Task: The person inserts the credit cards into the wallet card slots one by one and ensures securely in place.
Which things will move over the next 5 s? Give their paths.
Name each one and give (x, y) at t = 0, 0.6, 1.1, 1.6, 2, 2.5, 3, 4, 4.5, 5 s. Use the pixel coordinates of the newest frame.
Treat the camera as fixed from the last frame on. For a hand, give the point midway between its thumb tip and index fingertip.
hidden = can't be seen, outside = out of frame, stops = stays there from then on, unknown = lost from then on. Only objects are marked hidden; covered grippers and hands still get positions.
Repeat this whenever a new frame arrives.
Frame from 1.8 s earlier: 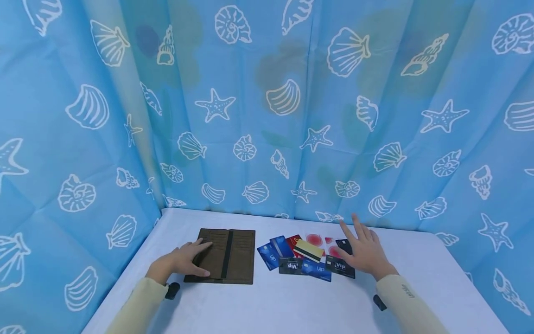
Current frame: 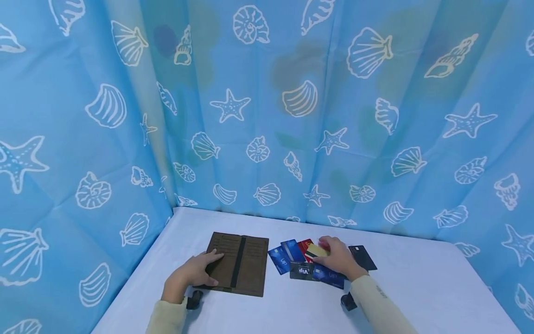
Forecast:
gold card with black stripe: (316, 251) (318, 250) (311, 237) (301, 241) (291, 237) (272, 239) (261, 238) (242, 243) (238, 248) (237, 250)
right hand: (318, 246) (321, 246) (313, 225) (304, 227) (296, 224) (279, 226) (267, 225) (252, 231) (248, 236) (247, 238)

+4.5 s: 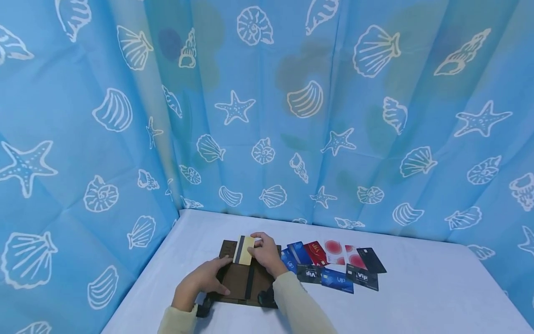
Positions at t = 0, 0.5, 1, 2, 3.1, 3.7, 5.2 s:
gold card with black stripe: (244, 250) (243, 252) (242, 251) (241, 254) (240, 257) (240, 258) (238, 262)
right hand: (254, 238) (253, 240) (252, 240) (251, 247) (249, 252) (249, 254) (248, 258)

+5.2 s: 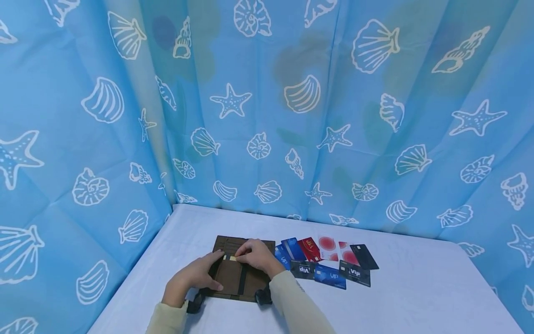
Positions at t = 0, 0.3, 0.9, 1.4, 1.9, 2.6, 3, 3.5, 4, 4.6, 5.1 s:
right hand: (242, 254) (242, 254) (241, 255) (241, 256) (239, 259) (243, 251) (267, 238) (278, 244) (279, 250) (284, 250) (287, 256)

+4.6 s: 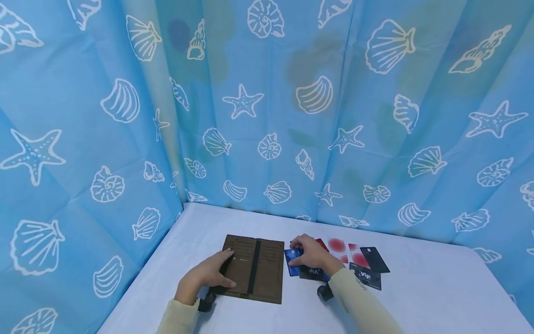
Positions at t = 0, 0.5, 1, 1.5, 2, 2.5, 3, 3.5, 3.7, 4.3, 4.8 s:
blue VIP card: (294, 262) (297, 261) (300, 261) (301, 252) (314, 242) (315, 237) (311, 234) (309, 229) (307, 229) (293, 227) (283, 224)
right hand: (293, 250) (296, 256) (298, 255) (302, 238) (319, 229) (319, 227) (318, 222) (317, 218) (315, 218) (302, 214) (293, 213)

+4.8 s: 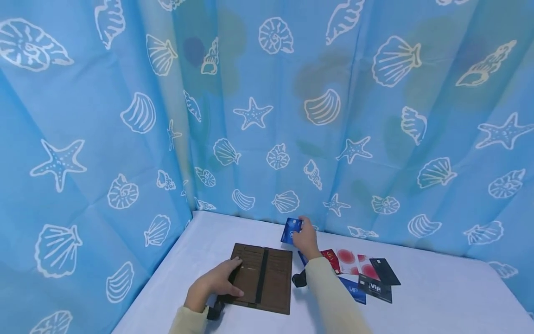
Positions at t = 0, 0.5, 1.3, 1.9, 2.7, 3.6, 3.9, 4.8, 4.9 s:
blue VIP card: (291, 232) (279, 233) (262, 242) (257, 245) (255, 247) (255, 250) stops
right hand: (301, 222) (289, 224) (271, 231) (268, 234) (266, 238) stops

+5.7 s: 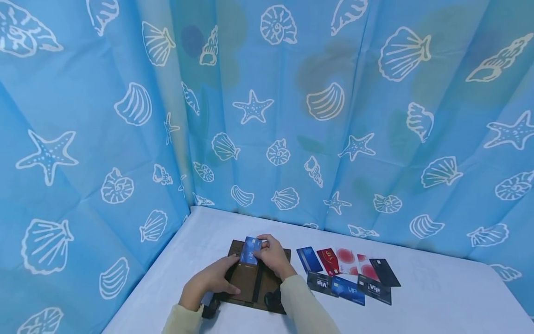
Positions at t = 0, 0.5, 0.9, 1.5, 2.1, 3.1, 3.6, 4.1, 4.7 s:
blue VIP card: (250, 250) (250, 252) (250, 253) (249, 255) (249, 256) (246, 258) (245, 259) stops
right hand: (260, 241) (260, 240) (258, 241) (257, 246) (257, 248) (254, 251) (254, 253) (252, 255) (250, 256)

